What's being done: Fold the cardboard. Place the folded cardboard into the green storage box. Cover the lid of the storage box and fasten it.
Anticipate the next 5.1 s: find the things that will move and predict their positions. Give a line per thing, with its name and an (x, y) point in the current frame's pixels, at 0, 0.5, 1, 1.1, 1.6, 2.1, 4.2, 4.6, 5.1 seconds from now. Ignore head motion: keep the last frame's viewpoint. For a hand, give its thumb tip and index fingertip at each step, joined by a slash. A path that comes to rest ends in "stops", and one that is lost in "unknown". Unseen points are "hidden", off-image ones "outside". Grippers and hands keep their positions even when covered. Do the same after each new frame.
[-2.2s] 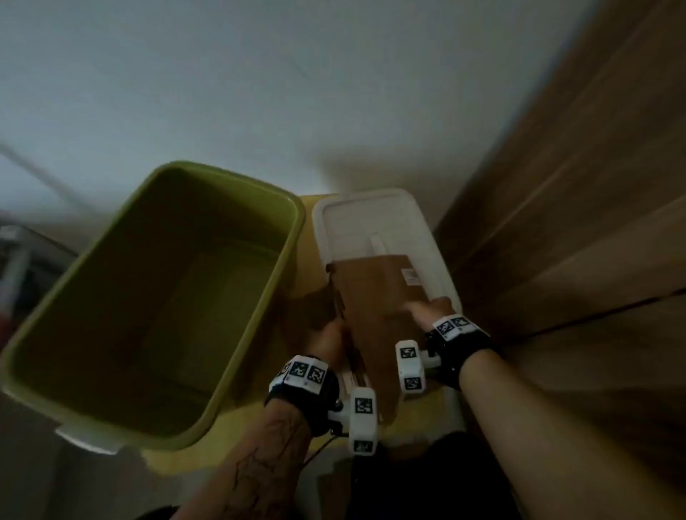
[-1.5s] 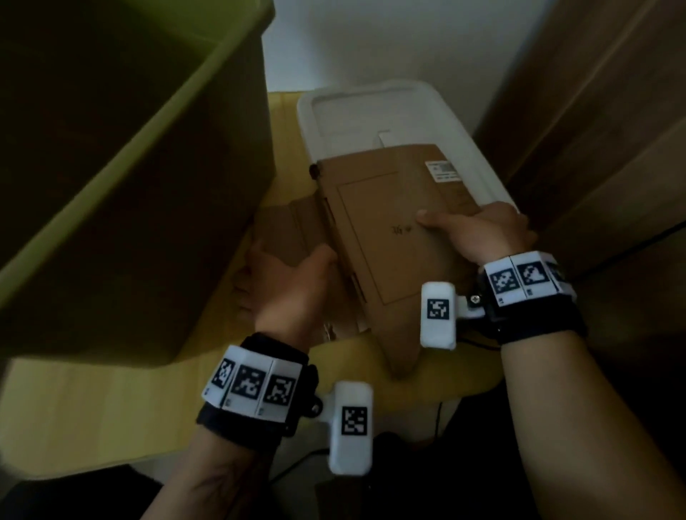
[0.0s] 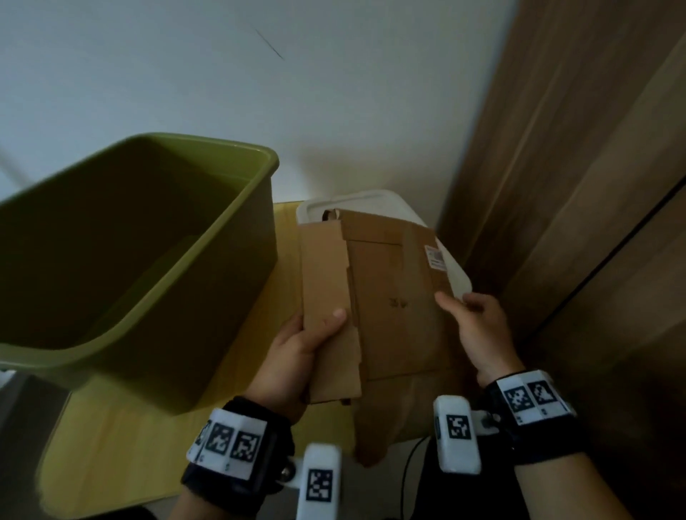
brown cardboard: (383, 319) (412, 314) (418, 321) (422, 323) (429, 324) (376, 314) (102, 274) (154, 280) (154, 280)
green storage box: (134, 268) (134, 268) (134, 268) (134, 268) (134, 268) (134, 268) (134, 268) (134, 268) (200, 277)
white box lid: (370, 204) (370, 204) (370, 204) (370, 204) (370, 204) (370, 204) (370, 204) (370, 204) (383, 258)
left hand: (349, 312)/(346, 304) (356, 283)/(365, 289) (329, 293)/(335, 274) (343, 303)/(339, 251) (366, 330)/(359, 270) (371, 361)/(370, 352) (88, 219)/(84, 232) (66, 169)/(68, 178) (91, 203)/(92, 223)
right hand: (434, 292)/(454, 293) (465, 335)/(446, 264) (503, 319)/(491, 281) (506, 316)/(499, 286) (518, 329)/(486, 274) (361, 379)/(361, 287) (143, 263)/(203, 241) (312, 195)/(311, 201) (428, 284)/(451, 287)

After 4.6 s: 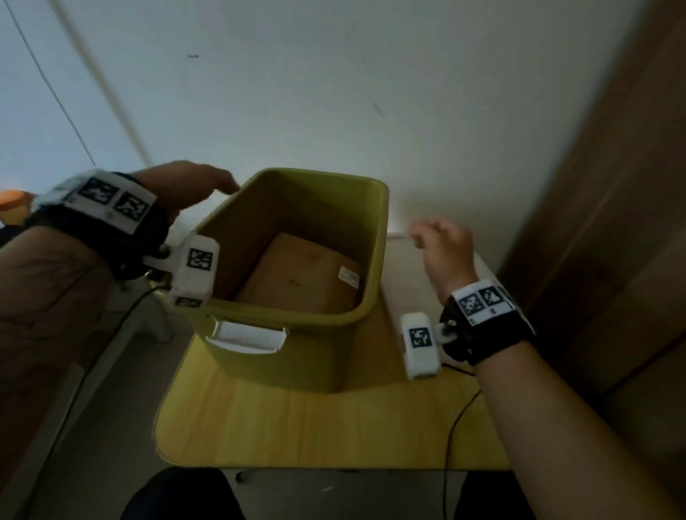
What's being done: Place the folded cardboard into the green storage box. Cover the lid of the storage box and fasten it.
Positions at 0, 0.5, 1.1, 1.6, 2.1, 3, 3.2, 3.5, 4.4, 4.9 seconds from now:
green storage box: (295, 284) (301, 284) (316, 285) (319, 340) (322, 344) (322, 350) (332, 356) (342, 356) (371, 347) (362, 336)
white box lid: (418, 289) (445, 295) (516, 195) (331, 213) (327, 241) (328, 245) (353, 252) (378, 254) (365, 257) (363, 251)
left hand: (235, 190)/(229, 196) (247, 216)/(240, 230) (246, 200)/(258, 207) (241, 184)/(252, 211) (247, 231)/(243, 240) (258, 266)/(257, 236) (263, 260)/(248, 228) (274, 210)/(253, 229) (261, 277)/(252, 280) (248, 250)/(235, 259)
right hand: (408, 230)/(405, 235) (491, 326)/(513, 333) (589, 251)/(583, 257) (427, 235)/(433, 222) (413, 266)/(416, 247) (411, 278)/(419, 243) (406, 299)/(430, 270) (381, 321)/(409, 313) (479, 194)/(485, 213) (453, 240)/(470, 253)

